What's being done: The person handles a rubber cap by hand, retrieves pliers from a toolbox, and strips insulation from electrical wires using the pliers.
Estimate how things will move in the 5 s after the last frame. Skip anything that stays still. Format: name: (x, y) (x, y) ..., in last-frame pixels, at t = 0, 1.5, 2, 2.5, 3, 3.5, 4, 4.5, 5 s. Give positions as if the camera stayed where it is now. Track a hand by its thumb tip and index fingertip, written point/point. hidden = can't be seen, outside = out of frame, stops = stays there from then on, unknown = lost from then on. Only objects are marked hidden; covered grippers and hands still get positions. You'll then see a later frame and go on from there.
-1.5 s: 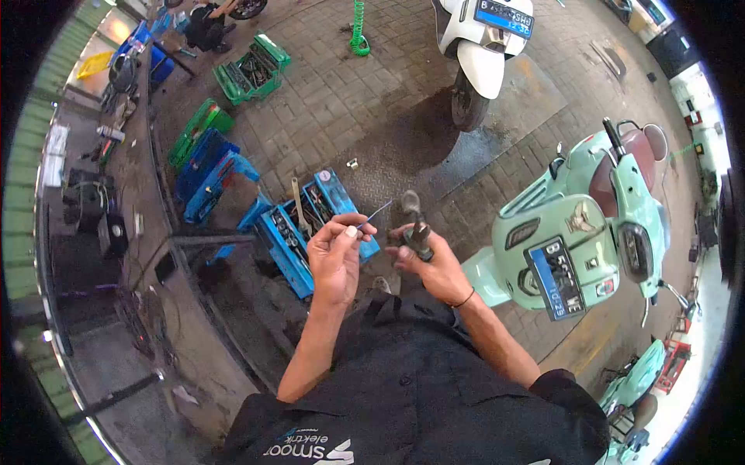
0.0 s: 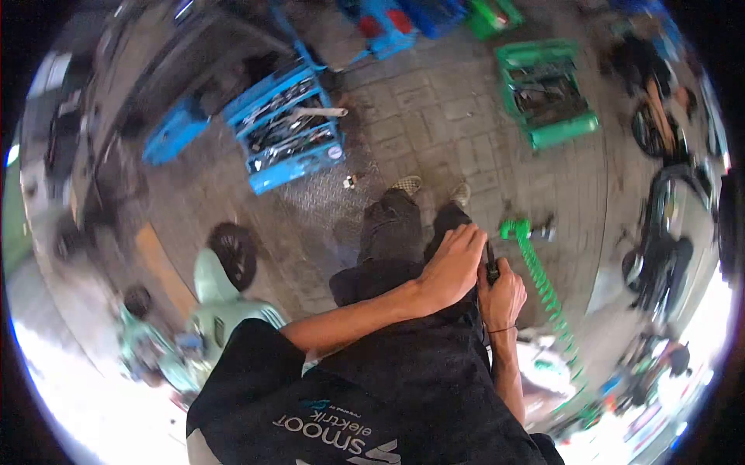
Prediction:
dark green-handled pliers: (491, 265) (283, 368) (175, 335) (113, 297) (76, 235) (65, 235) (59, 216) (62, 212) (67, 174)
short blue electrical wire: hidden (254, 387) (153, 354) (99, 312) (66, 268) (54, 241) (48, 219) stops
left hand: (474, 255)/(482, 242) (261, 389)/(284, 402) (158, 369)/(164, 362) (99, 321)/(107, 321) (67, 282)/(70, 281) (55, 253)/(58, 251) (47, 228)/(51, 229) (50, 214)/(52, 220) (48, 217)/(50, 223)
right hand: (482, 266)/(495, 270) (292, 376)/(285, 362) (181, 347)/(182, 331) (115, 304)/(116, 293) (77, 244)/(81, 232) (67, 241)/(67, 233) (59, 221)/(62, 215) (62, 215)/(64, 211) (68, 180)/(68, 173)

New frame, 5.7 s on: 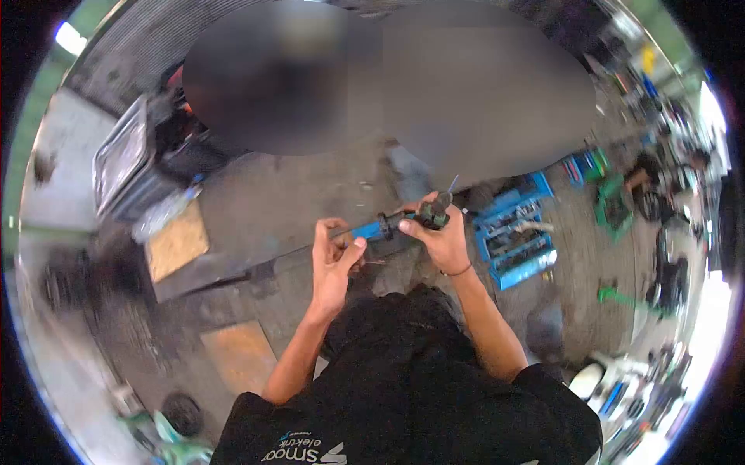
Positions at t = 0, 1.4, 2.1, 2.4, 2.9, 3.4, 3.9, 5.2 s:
dark green-handled pliers: (435, 210) (626, 328) (625, 246) (577, 241) (569, 244) (569, 244) (569, 244) hidden
short blue electrical wire: (370, 263) hidden hidden (581, 268) (570, 246) (578, 250) (575, 247) (586, 260)
blue and black torch head: (370, 231) (653, 245) (609, 270) (575, 277) (564, 252) (574, 260) (561, 255) hidden
left hand: (361, 236)/(353, 233) (656, 243)/(651, 252) (607, 270)/(609, 270) (573, 280)/(575, 273) (562, 255)/(564, 249) (574, 264)/(575, 257) (563, 255)/(559, 255) (587, 263)/(585, 263)
right hand: (402, 221)/(418, 213) (625, 325)/(622, 331) (626, 251)/(624, 242) (580, 240)/(574, 237) (572, 249)/(564, 243) (577, 249)/(575, 248) (577, 243)/(575, 242) (586, 258)/(587, 256)

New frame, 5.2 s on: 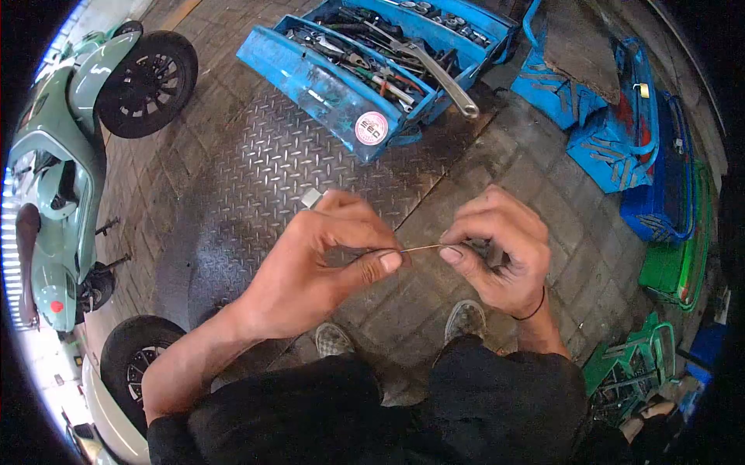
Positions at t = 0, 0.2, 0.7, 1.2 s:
short blue electrical wire: (417, 248) (409, 250) (407, 254) (400, 257)
left hand: (402, 274)/(399, 262) (388, 273)/(384, 253) (389, 272)/(387, 264) (383, 272)/(373, 261)

